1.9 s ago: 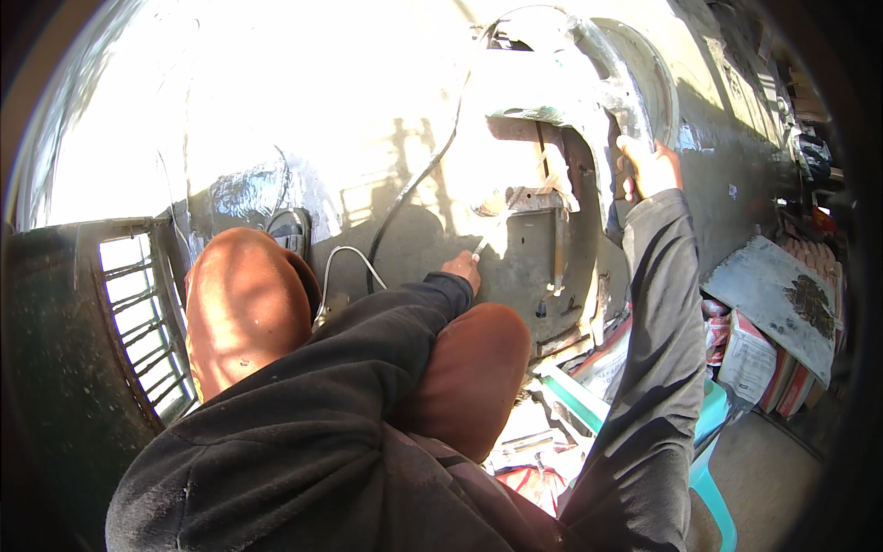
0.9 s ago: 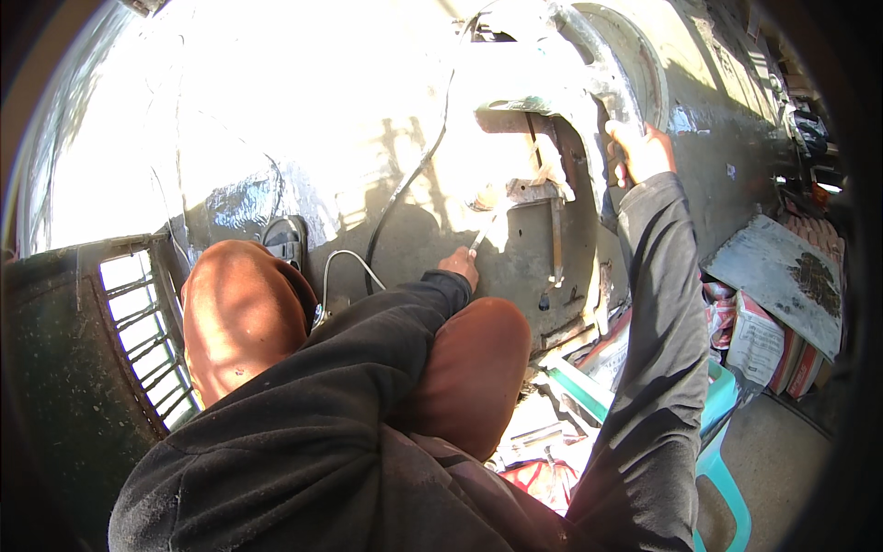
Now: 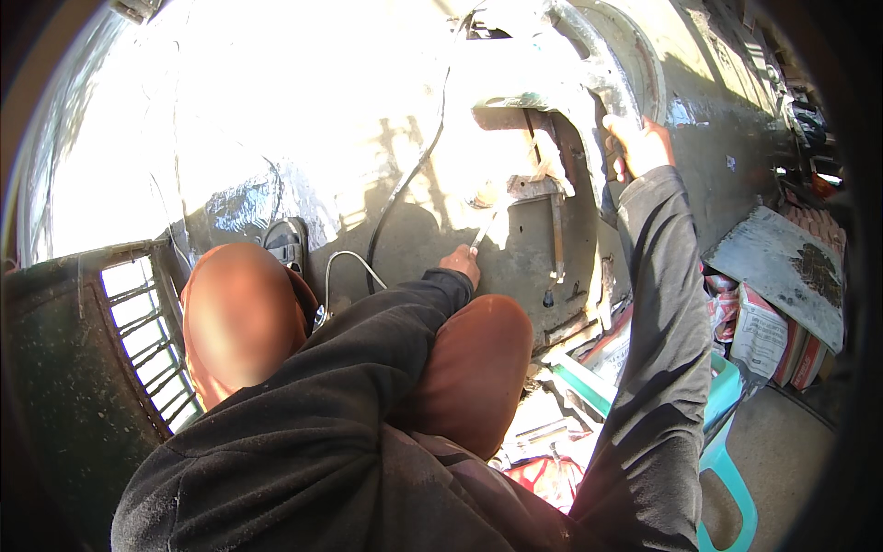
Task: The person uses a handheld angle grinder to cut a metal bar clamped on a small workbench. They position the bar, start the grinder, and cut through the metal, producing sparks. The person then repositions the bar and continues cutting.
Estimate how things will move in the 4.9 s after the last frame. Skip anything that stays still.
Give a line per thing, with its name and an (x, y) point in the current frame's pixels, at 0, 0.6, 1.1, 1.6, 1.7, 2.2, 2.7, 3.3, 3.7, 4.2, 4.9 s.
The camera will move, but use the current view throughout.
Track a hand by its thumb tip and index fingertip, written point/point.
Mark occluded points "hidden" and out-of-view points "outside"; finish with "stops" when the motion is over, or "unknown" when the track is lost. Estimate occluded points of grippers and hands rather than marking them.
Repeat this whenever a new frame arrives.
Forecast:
teal chop saw: (545, 88) (545, 88) (545, 89) (546, 89) (546, 89) (545, 89) (544, 90) (552, 94) (562, 60) (570, 51) (574, 41)
thin metal bar: (505, 190) (506, 191) (506, 190) (506, 191) (506, 191) (506, 191) (506, 192) (496, 193) (497, 194) (485, 207) (481, 204)

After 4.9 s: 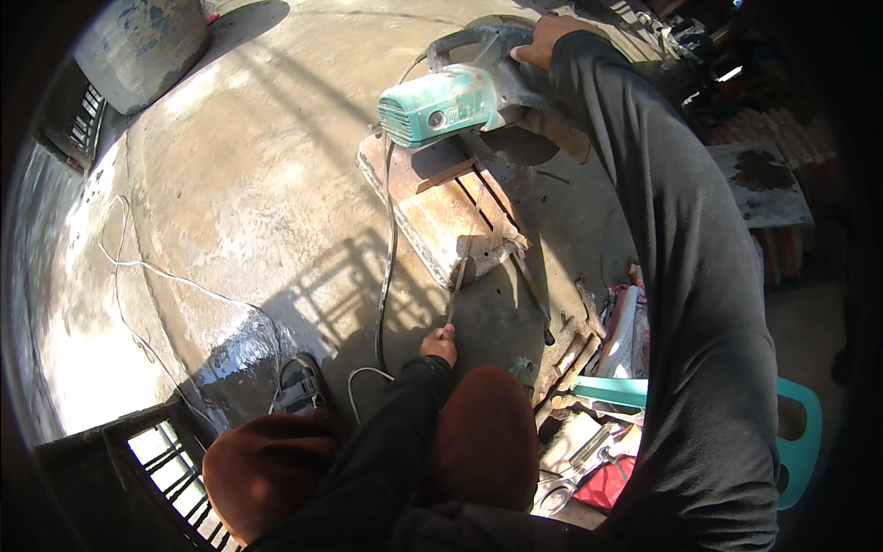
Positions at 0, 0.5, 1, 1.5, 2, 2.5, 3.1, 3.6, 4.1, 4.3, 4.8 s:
teal chop saw: (486, 113) (481, 124) (481, 124) (481, 124) (481, 124) (481, 124) (486, 122) (502, 111) (471, 129) (473, 129) (465, 128)
thin metal bar: (457, 284) (464, 279) (499, 300) (580, 345) (684, 406) (678, 332) (646, 246) (615, 230) (620, 237) (629, 260) (608, 249)
left hand: (450, 325)/(448, 335) (452, 334)/(454, 341) (398, 351)/(390, 354) (152, 412)/(152, 416) (247, 68)/(233, 100) (530, 43)/(482, 81) (515, 112)/(492, 101) (539, 100)/(517, 88) (488, 114)/(471, 108) (487, 108)/(473, 105) (480, 106)/(469, 112)
right hand: (513, 49)/(546, 36) (462, 299)/(477, 305) (500, 336)/(505, 339) (574, 411)/(580, 412) (671, 475)/(657, 485) (694, 382)/(686, 402) (690, 315)/(681, 326) (659, 283)/(652, 300) (655, 290)/(649, 311) (661, 316)/(652, 335) (648, 308)/(641, 330)

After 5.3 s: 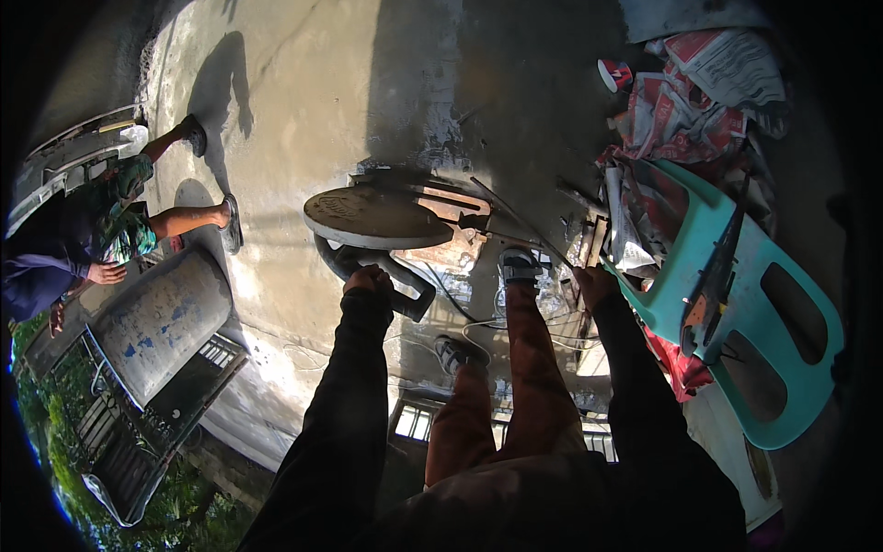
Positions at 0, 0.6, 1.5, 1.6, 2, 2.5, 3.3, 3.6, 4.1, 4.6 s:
thin metal bar: (526, 226) (487, 213) (476, 212) (477, 212) (473, 212) (482, 214) (484, 219) (483, 215) (478, 215) (487, 220)
right hand: (574, 270)/(582, 280) (543, 235)/(553, 245) (534, 228)/(546, 231) (535, 228)/(547, 232) (531, 230)/(542, 234) (540, 233)/(548, 236) (540, 237)/(549, 240) (537, 234)/(546, 236) (535, 234)/(545, 237) (544, 237)/(552, 239)

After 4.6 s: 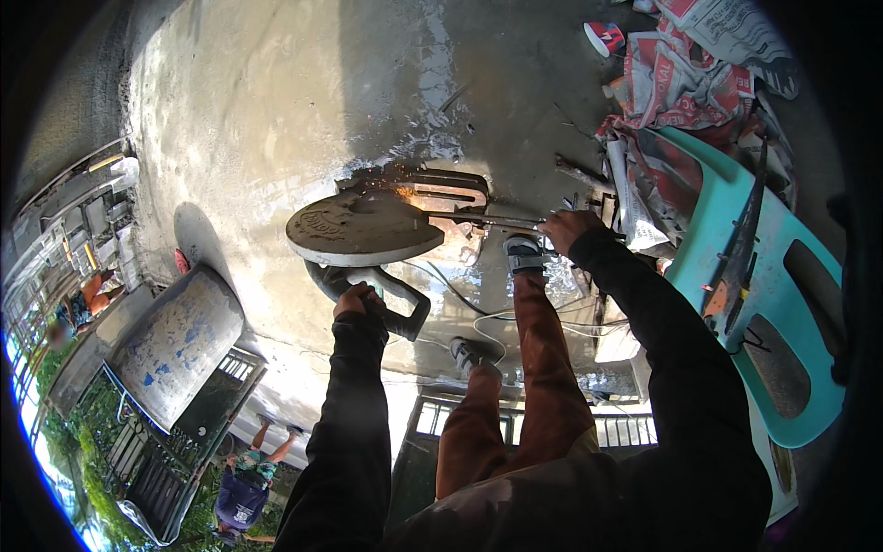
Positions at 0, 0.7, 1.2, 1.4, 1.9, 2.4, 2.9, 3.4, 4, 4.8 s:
thin metal bar: (479, 215) (475, 215) (472, 215) (474, 220) (485, 203) (461, 210) (456, 217) (461, 219) (466, 220) (469, 220)
right hand: (544, 229)/(553, 229) (541, 232)/(548, 230) (535, 231)/(544, 232) (538, 239)/(550, 241) (538, 231)/(535, 226) (527, 235)/(517, 225) (528, 244)/(513, 229) (532, 244)/(523, 232) (544, 251)/(524, 228) (544, 252)/(528, 231)

